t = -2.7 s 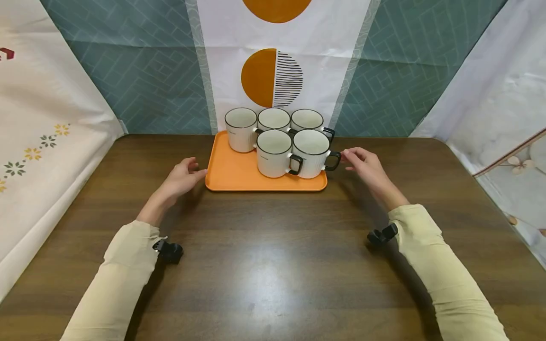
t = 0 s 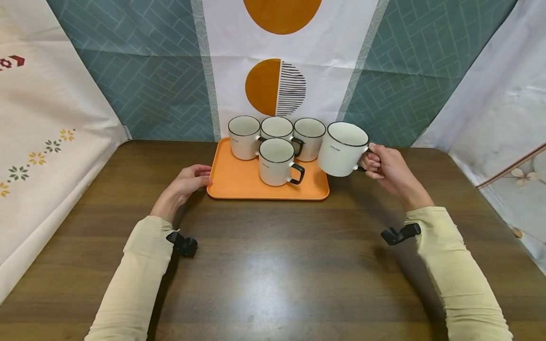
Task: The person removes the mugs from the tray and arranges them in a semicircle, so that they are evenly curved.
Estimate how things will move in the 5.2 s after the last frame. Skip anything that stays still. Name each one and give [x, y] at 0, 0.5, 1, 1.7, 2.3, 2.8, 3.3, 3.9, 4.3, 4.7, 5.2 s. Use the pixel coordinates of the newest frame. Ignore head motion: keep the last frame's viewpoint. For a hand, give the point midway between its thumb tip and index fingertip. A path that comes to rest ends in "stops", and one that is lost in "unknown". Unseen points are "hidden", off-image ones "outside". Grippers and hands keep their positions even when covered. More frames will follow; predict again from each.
white mug with black rim and handle: [343, 149] [368, 120] [366, 131] [354, 142] stops
right hand: [373, 153] [397, 126] [386, 135] [371, 147] [361, 149] [372, 139] [363, 137] [314, 159] [296, 166] [288, 169] [291, 169]

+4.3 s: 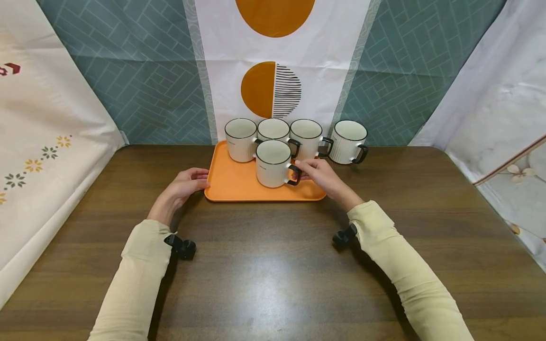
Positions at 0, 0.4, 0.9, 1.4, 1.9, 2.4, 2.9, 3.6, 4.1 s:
white mug with black rim and handle: [273, 163] [274, 164] [273, 163] [277, 167] [281, 169] [300, 145] [348, 108] [390, 113] [397, 126]
right hand: [293, 167] [285, 171] [288, 170] [295, 172] [301, 171] [324, 146] [377, 109] [416, 117] [421, 132]

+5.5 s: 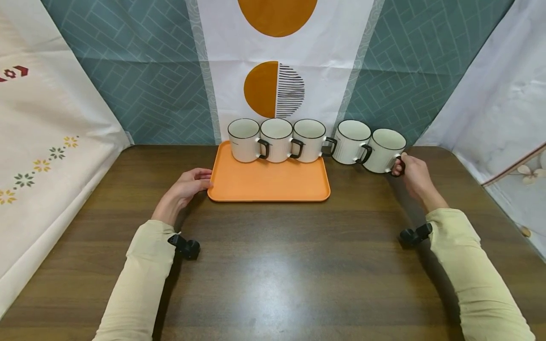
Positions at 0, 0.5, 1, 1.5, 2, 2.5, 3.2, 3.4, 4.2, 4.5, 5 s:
right hand: [398, 157] [393, 160] [400, 155] [403, 132] [353, 133] [334, 140] [321, 145] [317, 145] [319, 145] [320, 143] [329, 136]

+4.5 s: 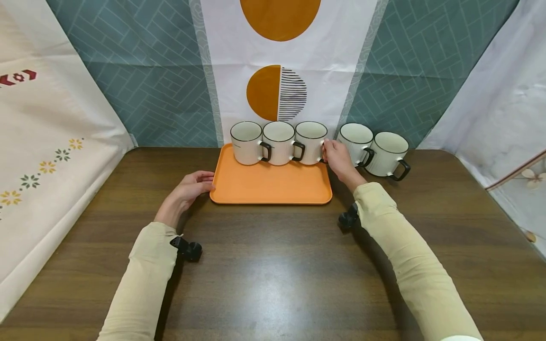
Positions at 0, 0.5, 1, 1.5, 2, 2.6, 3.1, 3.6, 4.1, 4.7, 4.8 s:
white mug with black rim and handle: [311, 143] [318, 138] [350, 111] [393, 105] [426, 117] [442, 141] [431, 164] [421, 170] [417, 173] stops
right hand: [322, 145] [331, 139] [368, 119] [416, 110] [450, 122] [468, 147] [454, 170] [439, 179] [430, 182] [423, 185] [423, 184]

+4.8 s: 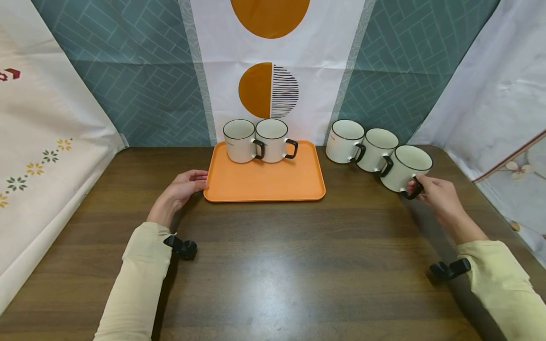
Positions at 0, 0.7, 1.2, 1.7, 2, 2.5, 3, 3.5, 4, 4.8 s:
white mug with black rim and handle: [271, 140] [271, 140] [271, 140] [271, 140] [271, 140] [271, 140] [272, 140] [275, 144] [284, 149] [301, 157]
right hand: [413, 179] [425, 150] [364, 138] [310, 140] [298, 134] [283, 141] [284, 145] [291, 147] [301, 148] [323, 156]

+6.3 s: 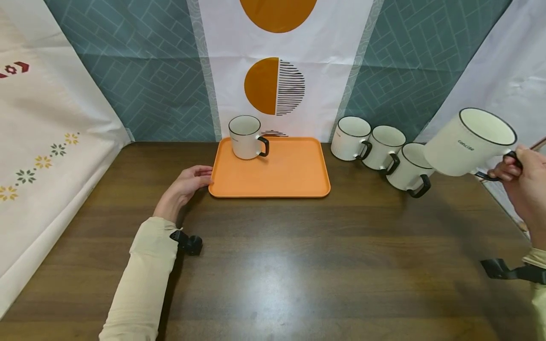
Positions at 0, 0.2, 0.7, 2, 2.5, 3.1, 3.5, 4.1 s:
white mug with black rim and handle: [469, 142] [483, 148] [473, 176] [440, 197] [431, 197] [427, 198] [426, 197] [418, 198]
right hand: [509, 156] [522, 165] [509, 191] [465, 215] [439, 221] [421, 221] [420, 221] [418, 173]

